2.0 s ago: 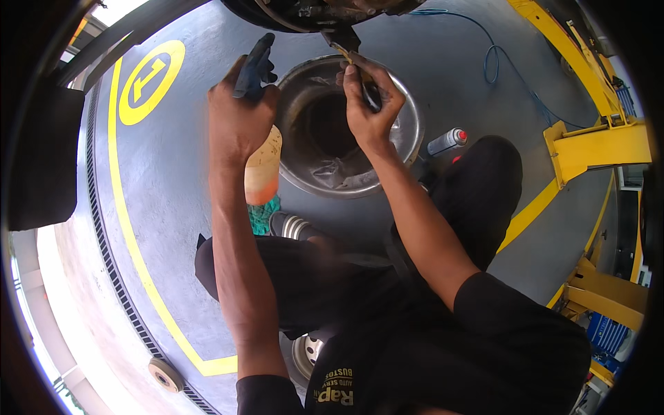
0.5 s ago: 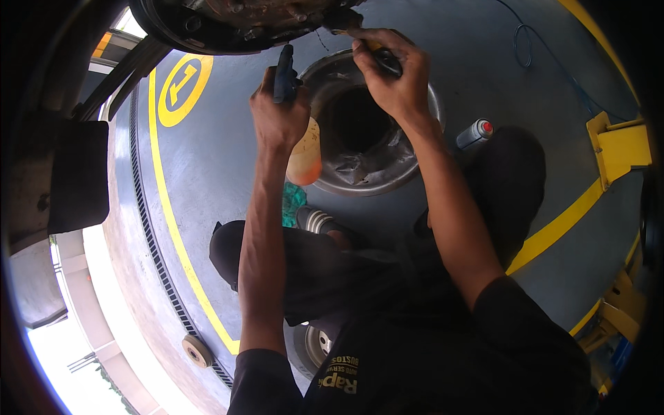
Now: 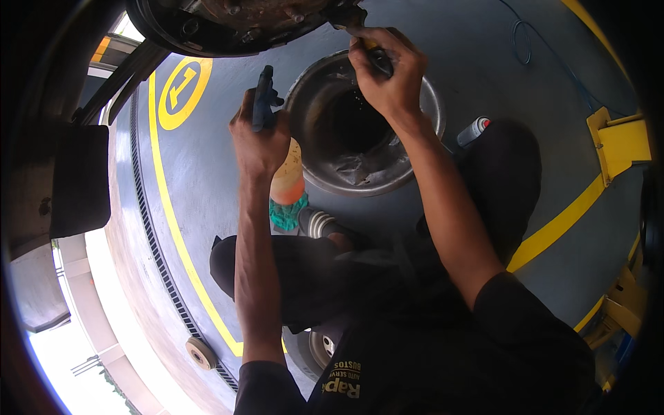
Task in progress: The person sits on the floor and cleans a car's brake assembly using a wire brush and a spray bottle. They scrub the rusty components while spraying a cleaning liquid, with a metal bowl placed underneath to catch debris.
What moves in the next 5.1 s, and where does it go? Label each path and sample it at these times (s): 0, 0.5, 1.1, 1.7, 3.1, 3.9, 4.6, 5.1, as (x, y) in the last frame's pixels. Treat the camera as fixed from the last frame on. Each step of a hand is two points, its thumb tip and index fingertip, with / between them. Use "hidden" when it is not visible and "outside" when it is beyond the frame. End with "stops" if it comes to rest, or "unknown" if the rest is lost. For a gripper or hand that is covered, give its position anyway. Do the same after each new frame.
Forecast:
spray bottle with orange liquid and dark nozzle: (287, 166) (293, 160) (289, 168) (280, 168) (289, 161) (275, 177) (262, 181) (243, 183)
brush with yellow and black handle: (367, 44) (357, 61) (326, 74) (355, 44) (363, 35) (334, 55) (248, 81) (204, 77)
left hand: (277, 112)/(271, 93) (283, 108)/(278, 95) (276, 117)/(272, 104) (264, 121)/(259, 101) (282, 97)/(273, 84) (259, 113)/(249, 97) (245, 119)/(235, 104) (219, 126)/(209, 110)
right hand: (351, 46)/(351, 32) (345, 70)/(344, 54) (318, 80)/(314, 66) (335, 54)/(335, 42) (342, 42)/(342, 28) (321, 61)/(320, 51) (246, 84)/(254, 85) (194, 83)/(202, 74)

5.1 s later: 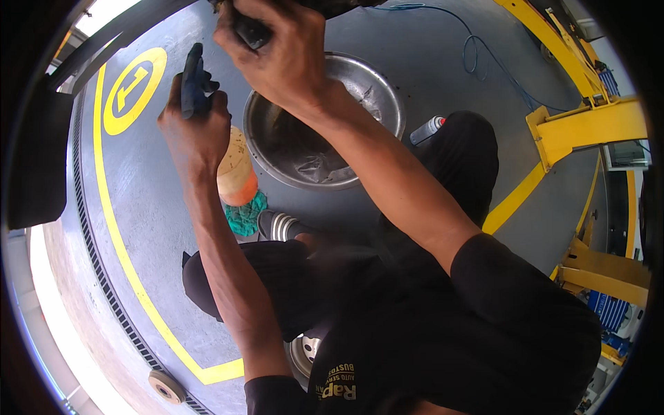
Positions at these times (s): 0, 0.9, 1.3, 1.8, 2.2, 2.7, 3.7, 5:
spray bottle with orange liquid and dark nozzle: (234, 161) (254, 156) (234, 153) (248, 150) (258, 118) (261, 98) (248, 138) (246, 32)
brush with yellow and black handle: (241, 23) outside outside hidden hidden hidden (221, 4) hidden
left hand: (219, 91)/(209, 73) (238, 82)/(223, 65) (253, 74)/(239, 55) (235, 74)/(225, 50) (247, 31)/(234, 16) (250, 9)/outside (229, 60)/(219, 40) outside
right hand: (226, 26)/(240, 18) outside outside unknown

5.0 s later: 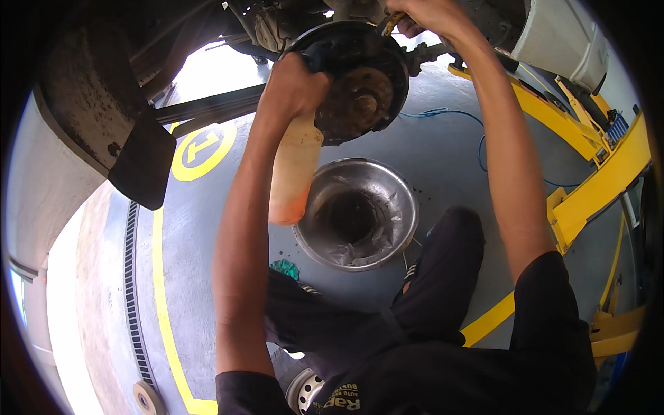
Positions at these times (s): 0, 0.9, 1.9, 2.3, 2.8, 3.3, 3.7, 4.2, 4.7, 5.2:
spray bottle with orange liquid and dark nozzle: (297, 150) (308, 169) (328, 191) (319, 197) (327, 185) (315, 196) (317, 199) (323, 195) (318, 197) (318, 192)
brush with yellow and black handle: (392, 20) (325, 12) (364, 70) (386, 52) (358, 50) (348, 57) (385, 51) (380, 51) (353, 56) (377, 50)
left hand: (322, 74)/(307, 74) (332, 95)/(318, 76) (327, 139)/(323, 126) (322, 137)/(313, 124) (330, 116)/(318, 102) (325, 126)/(315, 112) stops
right hand: (384, 0)/(386, 12) outside/(336, 8) (361, 58)/(368, 58) (371, 44)/(383, 52) (350, 41)/(365, 53) (344, 40)/(367, 54) (379, 34)/(390, 46) (367, 36)/(381, 46) (347, 44)/(365, 52) (382, 34)/(396, 46)

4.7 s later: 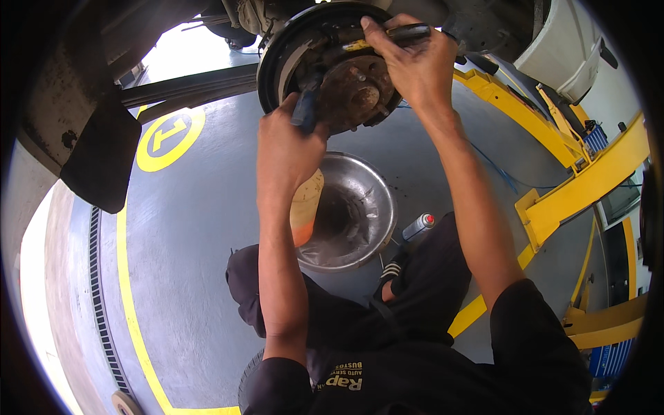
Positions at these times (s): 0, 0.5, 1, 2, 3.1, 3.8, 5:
spray bottle with orange liquid and dark nozzle: (306, 199) (306, 194) (310, 177) (313, 157) (314, 154) (338, 169) (287, 102)
brush with yellow and black handle: (366, 43) (390, 41) (435, 44) (424, 90) (423, 92) (417, 91) outside
left hand: (323, 122)/(309, 100) (322, 120)/(308, 100) (345, 95)/(334, 69) (366, 78)/(346, 72) (372, 73)/(347, 63) (380, 88)/(362, 82) (369, 39)/(343, 38)
right hand: (364, 27)/(379, 40) (400, 25)/(411, 40) (441, 27)/(442, 44) (411, 80)/(415, 65) (406, 88)/(406, 70) (410, 93)/(406, 81) outside

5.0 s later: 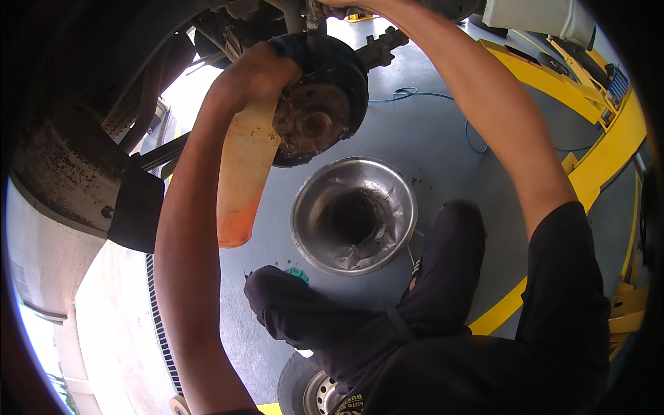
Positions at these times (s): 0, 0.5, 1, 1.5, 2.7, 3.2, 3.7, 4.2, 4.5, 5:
spray bottle with orange liquid and dark nozzle: (249, 150) (259, 148) (283, 176) (316, 192) (334, 200) (341, 211) (345, 216) (347, 217) (356, 212) (354, 219)
brush with yellow and black handle: (314, 12) (326, 11) (405, 68) (395, 113) (385, 96) (370, 84) (374, 137) (382, 124) (385, 118) (385, 130)
left hand: (295, 70)/(282, 73) (305, 73)/(289, 71) (319, 93)/(300, 90) (337, 107)/(320, 103) (341, 108)/(329, 94) (342, 142)/(335, 121) (348, 161)/(345, 136) (355, 161)/(348, 144) (363, 154)/(353, 134) (360, 161)/(350, 140)
right hand: outside/(317, 6) outside/(320, 9) (385, 52)/(388, 63) (375, 103)/(380, 102) (370, 100)/(370, 91) (354, 82)/(361, 81) (364, 124)/(372, 128) (369, 118)/(377, 121) (373, 108)/(382, 116) (372, 122)/(376, 125)

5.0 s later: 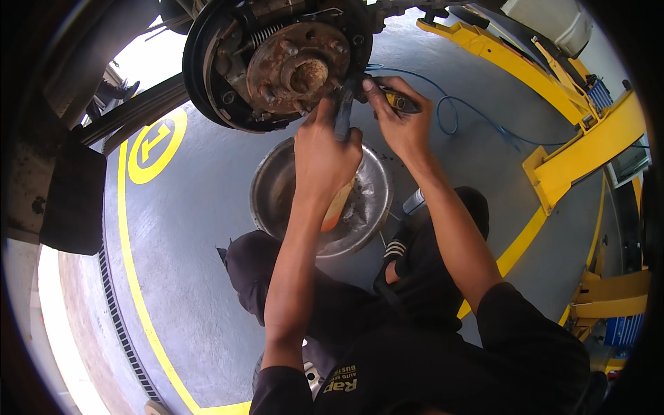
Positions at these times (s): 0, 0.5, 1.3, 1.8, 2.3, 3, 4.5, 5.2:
spray bottle with orange liquid and dark nozzle: (339, 200) (336, 206) (318, 221) (310, 227) (311, 225) (326, 213) (288, 237) (281, 237)
brush with yellow and black handle: (384, 95) (387, 98) (377, 77) (357, 81) (377, 79) (359, 85) (366, 127) (346, 133)
left hand: (350, 130)/(339, 104) (343, 142)/(335, 126) (327, 156)/(315, 139) (316, 161)/(306, 144) (319, 161)/(308, 145) (334, 147)/(325, 134) (284, 169)/(275, 160) (276, 175)/(270, 163)
right hand: (370, 84)/(372, 90) (378, 89)/(383, 87) (374, 68)/(374, 76) (357, 63)/(362, 77) (368, 69)/(369, 79) (353, 68)/(364, 83) (359, 123)/(352, 120) (357, 124)/(350, 123)

